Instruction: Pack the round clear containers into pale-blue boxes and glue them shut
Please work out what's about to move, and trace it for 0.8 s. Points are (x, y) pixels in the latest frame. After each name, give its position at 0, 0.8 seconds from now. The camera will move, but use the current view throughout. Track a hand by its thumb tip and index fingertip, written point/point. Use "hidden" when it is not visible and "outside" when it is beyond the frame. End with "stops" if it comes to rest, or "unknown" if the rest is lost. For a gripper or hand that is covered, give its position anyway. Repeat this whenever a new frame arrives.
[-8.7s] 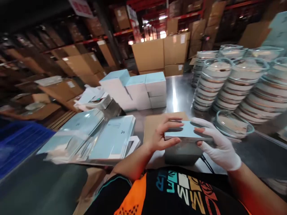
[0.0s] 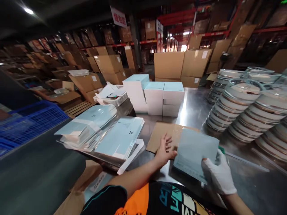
pale-blue box: (196, 154) (155, 80)
left hand: (178, 154)/(167, 133) (151, 78)/(152, 84)
right hand: (202, 154)/(209, 147) (189, 174)/(183, 162)

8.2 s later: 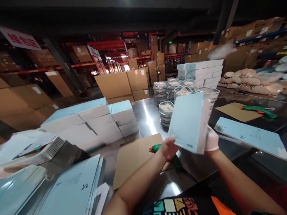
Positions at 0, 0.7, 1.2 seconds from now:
pale-blue box: (190, 123) (152, 144) (161, 163)
large round clear container: (208, 93) (200, 124) (157, 164)
left hand: (176, 137)/(182, 132) (143, 168)/(132, 152) (154, 190)/(147, 172)
right hand: (196, 124)/(197, 125) (215, 117)/(216, 118) (176, 158)/(171, 131)

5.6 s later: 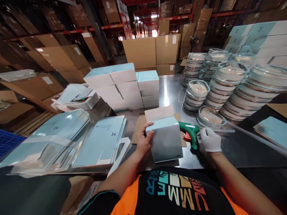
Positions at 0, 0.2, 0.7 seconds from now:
left hand: (153, 130)/(153, 125) (160, 135)/(158, 128) (158, 138)/(152, 129)
right hand: (197, 125)/(197, 129) (186, 124)/(183, 120) (176, 140)/(176, 128)

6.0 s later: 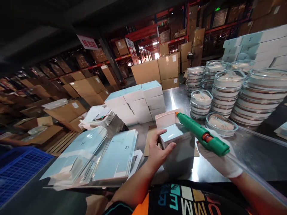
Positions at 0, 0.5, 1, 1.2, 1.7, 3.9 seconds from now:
pale-blue box: (176, 141) (174, 144) (174, 147) (179, 147) (181, 151) (151, 89)
left hand: (174, 142)/(166, 131) (171, 141)/(162, 131) (161, 136)/(158, 129) (169, 140)/(165, 131) (167, 145)/(165, 134) (166, 154)/(155, 141)

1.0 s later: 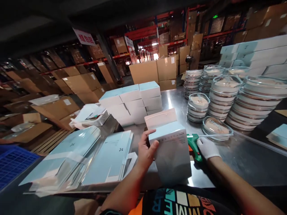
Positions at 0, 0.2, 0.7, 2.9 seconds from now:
pale-blue box: (170, 150) (176, 150) (177, 154) (148, 90)
left hand: (157, 140)/(155, 131) (166, 145)/(162, 134) (164, 150)/(161, 138) (161, 157)/(151, 144)
right hand: (192, 135)/(196, 143) (193, 130)/(188, 123) (183, 151)/(181, 142) unknown

